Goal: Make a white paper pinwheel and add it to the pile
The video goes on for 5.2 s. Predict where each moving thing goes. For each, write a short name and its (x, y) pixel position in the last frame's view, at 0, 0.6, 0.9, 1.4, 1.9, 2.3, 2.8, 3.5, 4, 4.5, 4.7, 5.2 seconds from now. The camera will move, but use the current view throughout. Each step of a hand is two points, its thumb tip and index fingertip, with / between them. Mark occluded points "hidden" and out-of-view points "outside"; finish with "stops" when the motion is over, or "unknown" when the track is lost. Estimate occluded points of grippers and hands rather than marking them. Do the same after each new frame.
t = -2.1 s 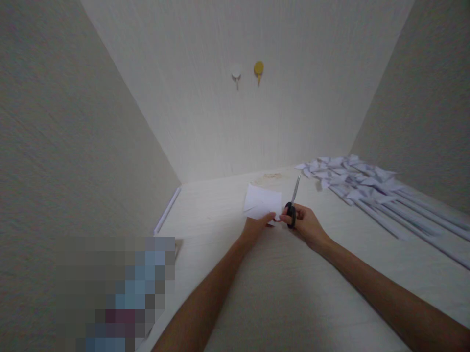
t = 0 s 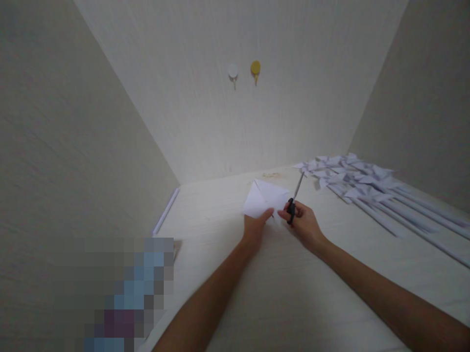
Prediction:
white paper square with diagonal cuts: (267, 200) (258, 199) (258, 199) (258, 198) (260, 198) (260, 198) (261, 198) (258, 199) (238, 197) stops
black-handled scissors: (295, 199) (288, 204) (288, 204) (289, 204) (291, 203) (293, 202) (292, 201) (290, 202) (277, 220) stops
left hand: (273, 208)/(266, 197) (266, 205)/(257, 199) (266, 205)/(258, 200) (267, 205)/(259, 199) (269, 206)/(259, 198) (269, 206)/(260, 198) (270, 207)/(261, 199) (268, 207)/(266, 204) (248, 200)/(252, 201) stops
right hand: (277, 213)/(285, 212) (272, 224)/(277, 217) (272, 223)/(277, 216) (271, 223)/(278, 216) (272, 220)/(278, 213) (273, 217)/(279, 213) (273, 216)/(280, 213) (274, 213)/(278, 214) (273, 229)/(287, 238) (274, 233)/(294, 243) stops

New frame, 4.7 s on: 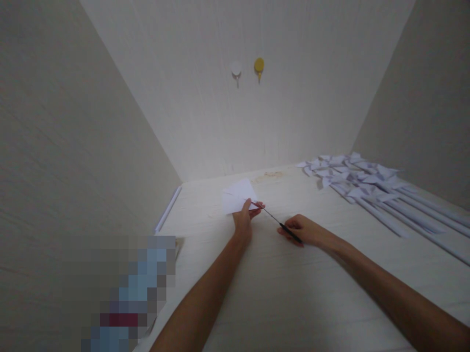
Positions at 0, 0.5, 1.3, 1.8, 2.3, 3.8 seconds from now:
white paper square with diagonal cuts: (239, 196) (239, 196) (240, 195) (239, 195) (240, 196) (266, 200)
black-handled scissors: (280, 222) (280, 223) (280, 224) (280, 224) (279, 223) (292, 201)
left hand: (251, 199)/(255, 201) (252, 199)/(253, 199) (252, 199)/(252, 200) (252, 199)/(253, 200) (252, 199)/(253, 200) (274, 210)/(272, 202)
right hand: (275, 232)/(295, 242) (276, 232)/(295, 242) (275, 232)/(295, 243) (275, 232)/(296, 242) (276, 230)/(294, 242) (278, 216)/(284, 215)

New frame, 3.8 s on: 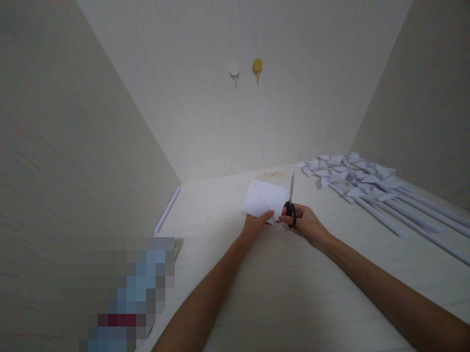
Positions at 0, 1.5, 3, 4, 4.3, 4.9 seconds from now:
black-handled scissors: (291, 201) (290, 203) (310, 193) (297, 199) (291, 203) (291, 204)
left hand: (273, 211)/(271, 202) (274, 212)/(272, 205) (274, 211)/(274, 208) (277, 211)/(270, 201) (267, 205)/(260, 198) (268, 205)/(262, 199)
right hand: (278, 216)/(283, 216) (278, 221)/(285, 218) (293, 204)/(297, 201) (280, 210)/(288, 212) (274, 221)/(281, 218) (273, 223)/(280, 218)

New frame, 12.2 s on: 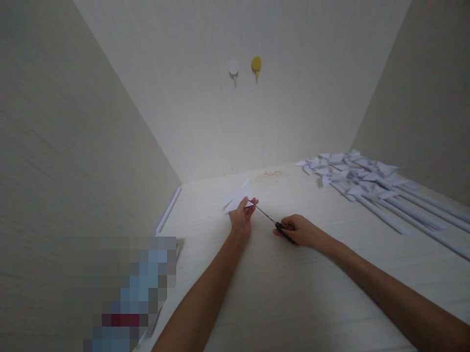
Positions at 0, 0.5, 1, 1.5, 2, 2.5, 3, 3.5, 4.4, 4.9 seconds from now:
white paper square with diagonal cuts: (238, 196) (239, 196) (243, 196) (243, 197) (248, 196) (261, 199) (263, 200) (264, 200) (269, 200) (275, 200)
black-handled scissors: (275, 223) (294, 206) (302, 205) stops
left hand: (248, 198)/(246, 196) (250, 198)/(248, 196) (254, 199)/(252, 197) (256, 199)/(255, 199) (261, 201)/(261, 199) (273, 208)/(272, 207) (274, 209)/(272, 209) (275, 209)/(272, 210) (271, 206)/(268, 203) (263, 201)/(267, 204)
right hand: (273, 231)/(289, 238) (300, 214)/(305, 215) (312, 210)/(312, 209) (311, 209)/(310, 211) (292, 207)/(291, 210) (280, 210)/(280, 220) (277, 217)/(280, 222) (276, 218)/(280, 224) (277, 219)/(290, 225) (282, 210)/(280, 214)

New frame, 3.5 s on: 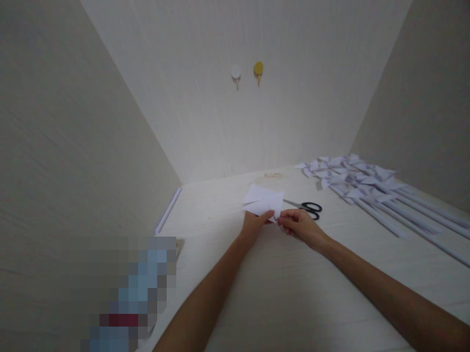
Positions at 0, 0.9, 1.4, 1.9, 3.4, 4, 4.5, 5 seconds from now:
white paper square with diagonal cuts: (264, 201) (269, 202) (275, 201) (270, 207) (270, 207) (274, 211) (277, 213) (278, 216)
left hand: (275, 211)/(272, 211) (272, 208)/(269, 205) (263, 202)/(267, 205) (268, 207)/(266, 206) (270, 209)/(267, 210) (275, 213)/(272, 214) (278, 215)/(274, 218) (279, 218)/(275, 216)
right hand: (276, 220)/(280, 225) (277, 220)/(290, 226) (282, 211)/(280, 216) (283, 210)/(282, 212) (285, 209)/(286, 209) (283, 211)/(285, 216) (281, 212)/(286, 217) (282, 215)/(289, 219)

